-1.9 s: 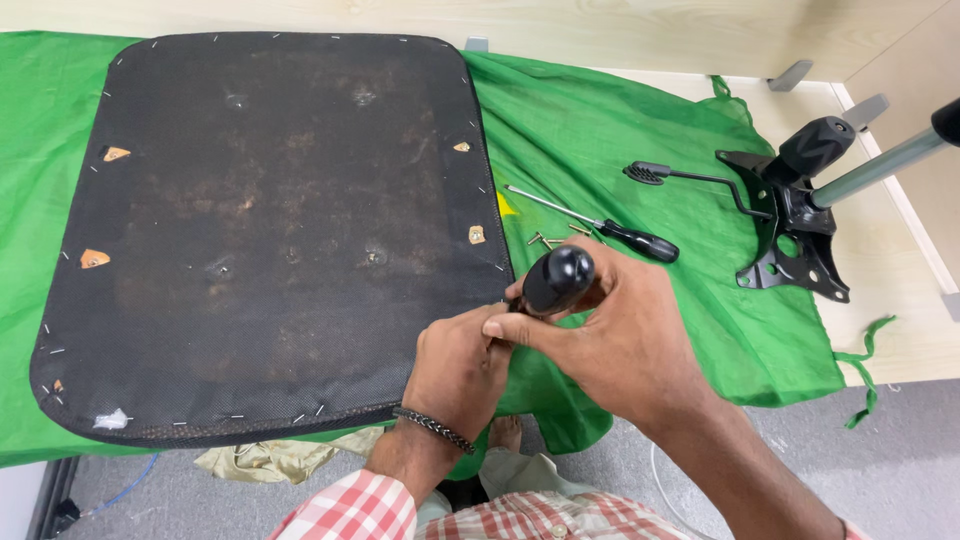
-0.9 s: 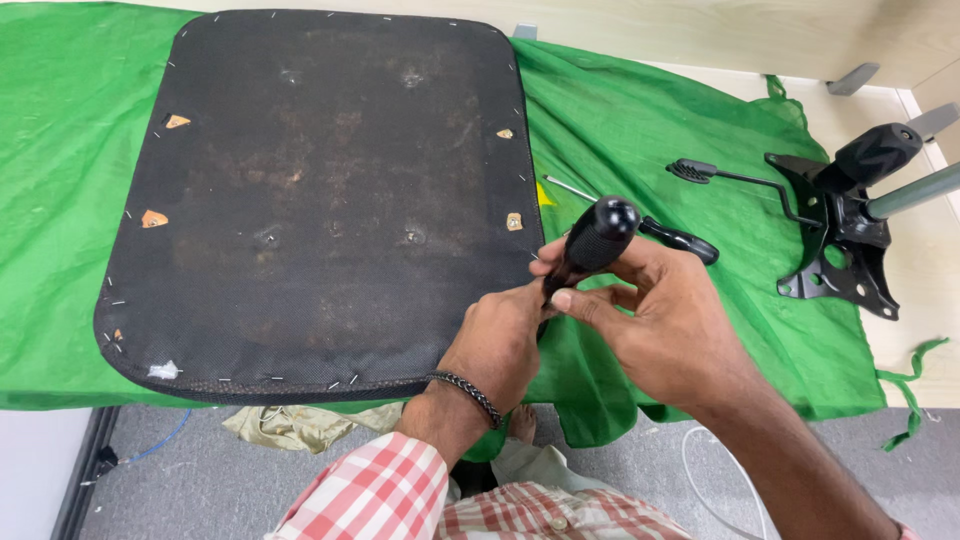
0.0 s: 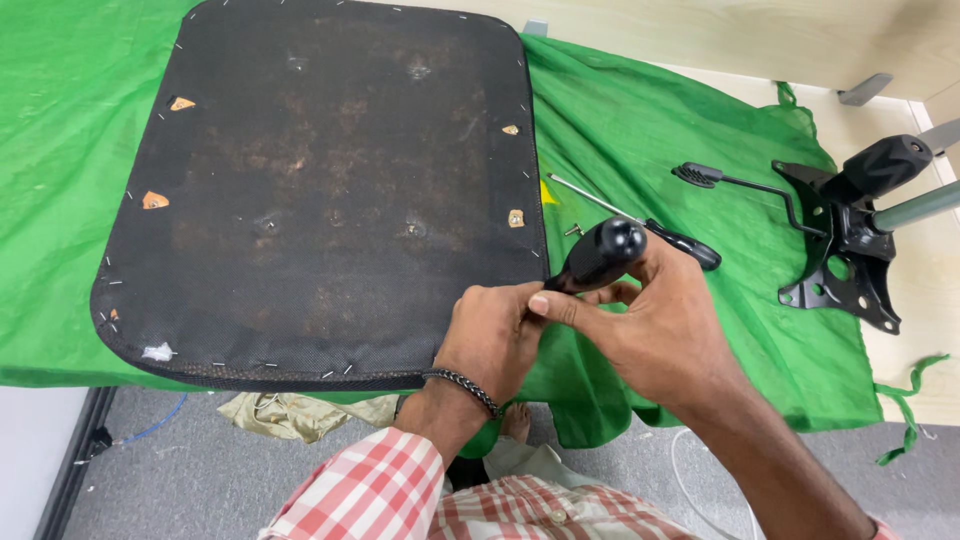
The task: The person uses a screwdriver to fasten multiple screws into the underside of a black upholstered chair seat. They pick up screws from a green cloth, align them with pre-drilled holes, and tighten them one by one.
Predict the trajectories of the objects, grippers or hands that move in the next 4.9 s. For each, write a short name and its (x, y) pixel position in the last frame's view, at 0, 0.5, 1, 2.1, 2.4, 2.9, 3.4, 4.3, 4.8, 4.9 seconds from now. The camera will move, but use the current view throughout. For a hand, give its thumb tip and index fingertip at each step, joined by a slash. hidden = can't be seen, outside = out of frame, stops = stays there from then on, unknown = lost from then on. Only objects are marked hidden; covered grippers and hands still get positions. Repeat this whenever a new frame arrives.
black-handled screwdriver: (582, 270) (602, 272) (589, 266) (597, 272) (601, 283) (589, 285) (584, 284) (595, 288) (589, 276) (592, 279)
left hand: (541, 305)/(549, 298) (550, 310)/(546, 311) (544, 310)/(549, 310) (548, 313)/(553, 312) (548, 312)/(542, 317) (545, 322)/(537, 322) (544, 317)/(555, 311) (541, 315)/(544, 318) (553, 320)/(541, 323) (549, 313)/(551, 312)
right hand: (543, 304)/(567, 283) (552, 309)/(590, 290) (550, 299)/(552, 275) (556, 309)/(565, 289) (548, 320)/(584, 290) (544, 320)/(573, 301) (558, 318)/(558, 288) (552, 316)/(591, 298) (562, 311)/(580, 289) (554, 312)/(593, 294)

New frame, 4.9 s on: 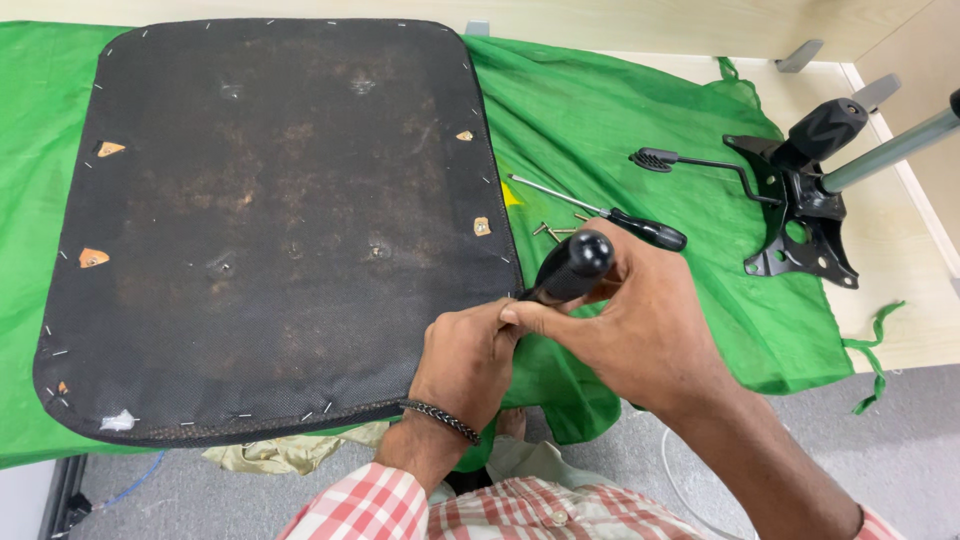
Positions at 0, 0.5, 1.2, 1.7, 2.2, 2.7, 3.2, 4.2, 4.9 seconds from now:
black-handled screwdriver: (555, 279) (561, 279) (565, 277) (558, 293) (553, 293) (553, 289) (550, 297) (552, 309) (544, 327)
left hand: (518, 317)/(520, 315) (515, 325)/(514, 327) (524, 320)/(515, 325) (514, 326)/(521, 322) (512, 325)/(521, 323) (524, 328)/(522, 325) (514, 334)/(516, 331) (502, 345)/(508, 325) (502, 344)/(510, 339)
right hand: (521, 316)/(558, 293) (546, 316)/(537, 278) (532, 314)/(543, 283) (544, 331)/(529, 279) (517, 331)/(547, 287) (535, 325)/(544, 282) (521, 332)/(563, 266) (522, 330)/(611, 325) (548, 357)/(582, 306)

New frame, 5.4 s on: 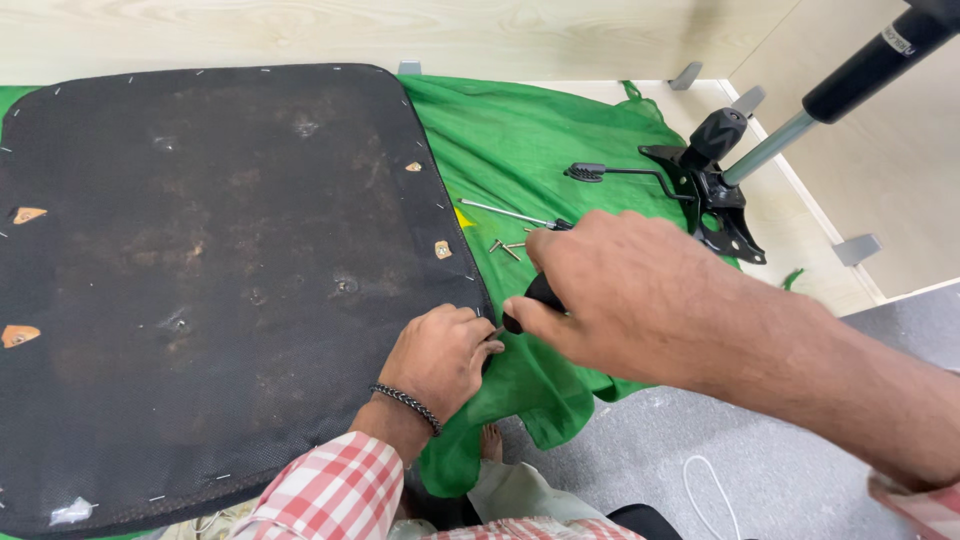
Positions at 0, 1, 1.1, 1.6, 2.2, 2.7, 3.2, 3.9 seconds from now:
black-handled screwdriver: (531, 305) (547, 309) (548, 312) (538, 314) (523, 306) (529, 328) (535, 309) (515, 324)
right hand: (522, 312)/(582, 292) (550, 344)/(607, 283) (554, 352)/(563, 267) (536, 334)/(610, 308) (514, 296)/(591, 306) (553, 347)/(599, 323) (530, 320)/(598, 310) (534, 327)/(574, 322)

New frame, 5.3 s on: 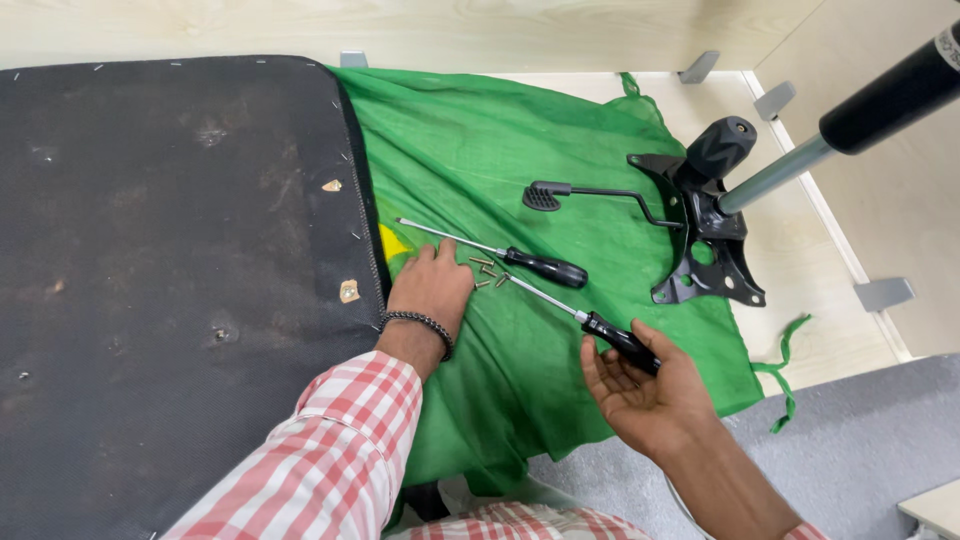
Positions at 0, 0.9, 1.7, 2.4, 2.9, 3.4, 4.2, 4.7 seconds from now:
black-handled screwdriver: (595, 326) (563, 302) (412, 310) (287, 366) (237, 347) (215, 336) (58, 347) outside
black upholstered chair seat: (113, 273) (113, 273) (113, 273) (113, 273) (113, 273) (113, 273) (44, 275) outside
small metal screw: hidden hidden (237, 319) (53, 366) (64, 357) (49, 339) outside outside
left hand: (448, 289)/(450, 286) (436, 292)/(445, 279) (259, 331)/(250, 303) (58, 371)/(68, 353) (71, 367)/(78, 365) (55, 343)/(74, 335) outside outside
right hand: (638, 323)/(626, 345) (601, 296)/(590, 316) (464, 296)/(438, 315) (306, 363)/(308, 357) (243, 345)/(269, 341) (223, 345)/(247, 326) (67, 348)/(71, 353) outside

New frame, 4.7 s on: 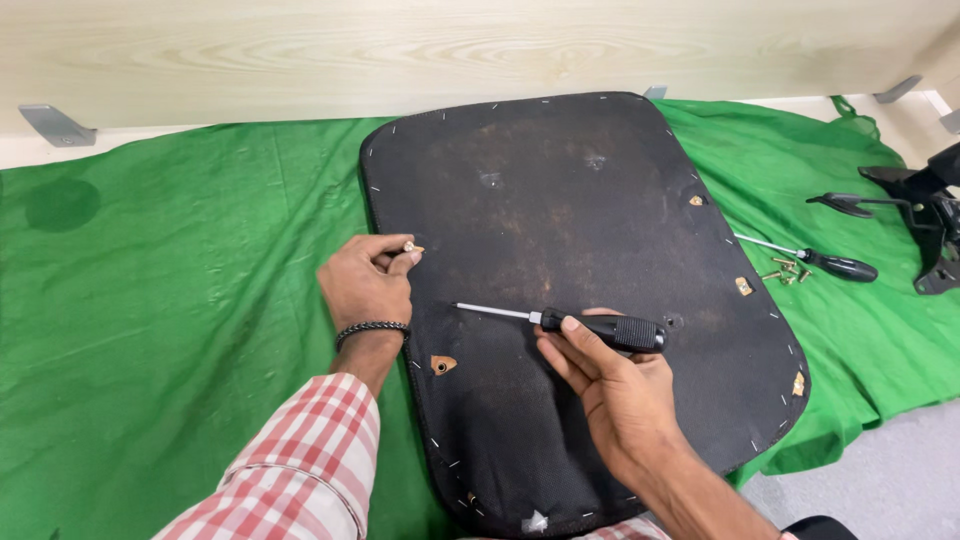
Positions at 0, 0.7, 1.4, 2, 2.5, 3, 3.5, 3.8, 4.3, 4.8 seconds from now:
black-handled screwdriver: (561, 321) (514, 248) (463, 194) (444, 182) (440, 155) (431, 150) (423, 146) (421, 158) (418, 147) (411, 140)
left hand: (415, 254)/(408, 240) (417, 250)/(416, 243) (430, 245)/(419, 237) (433, 247)/(417, 229) (414, 237)/(416, 223) (433, 230)/(420, 230) (414, 233)/(420, 216) (420, 232)/(417, 234) (424, 228)/(429, 221) (411, 235)/(418, 215)
right hand: (571, 324)/(569, 318) (502, 260)/(522, 235) (434, 207)/(462, 206) (389, 184)/(420, 204) (405, 186)/(399, 126) (390, 191)/(416, 176) (413, 194)/(396, 155) (387, 206)/(414, 183) (400, 197)/(392, 170) (388, 187)/(373, 144)

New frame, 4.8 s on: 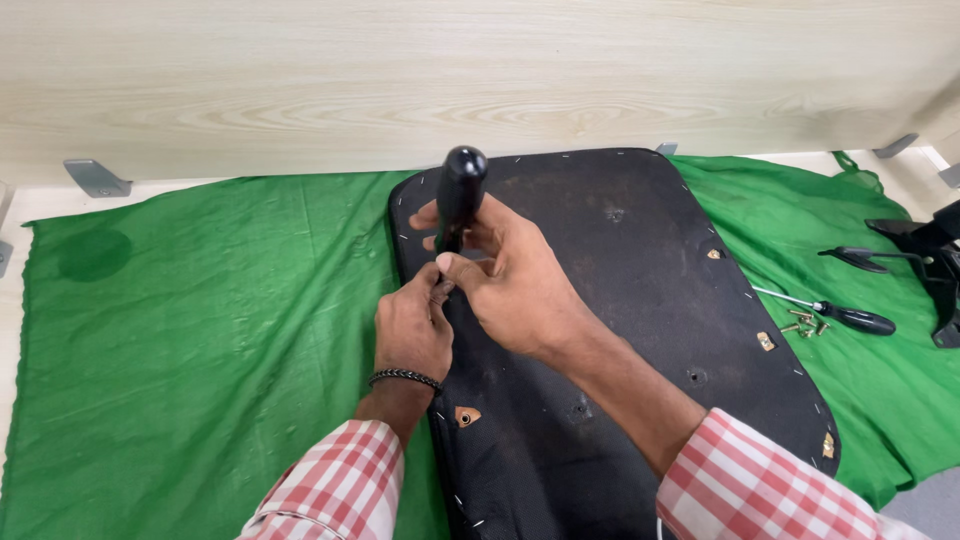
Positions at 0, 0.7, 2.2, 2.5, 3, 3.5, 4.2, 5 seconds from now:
black-handled screwdriver: (454, 208) (473, 214) (459, 205) (472, 204) (449, 205) (474, 223) (468, 216) (454, 210)
left hand: (439, 286)/(447, 266) (443, 290)/(454, 266) (443, 292)/(450, 274) (456, 272)/(447, 265) (440, 289)/(447, 268) (445, 286)/(449, 290) (447, 289)/(454, 279) (446, 288)/(452, 274)
right hand: (431, 251)/(419, 212) (438, 254)/(433, 216) (443, 255)/(432, 223) (442, 252)/(447, 235) (444, 255)/(434, 233) (430, 264)/(435, 235) (437, 263)/(430, 238) (439, 262)/(428, 231)

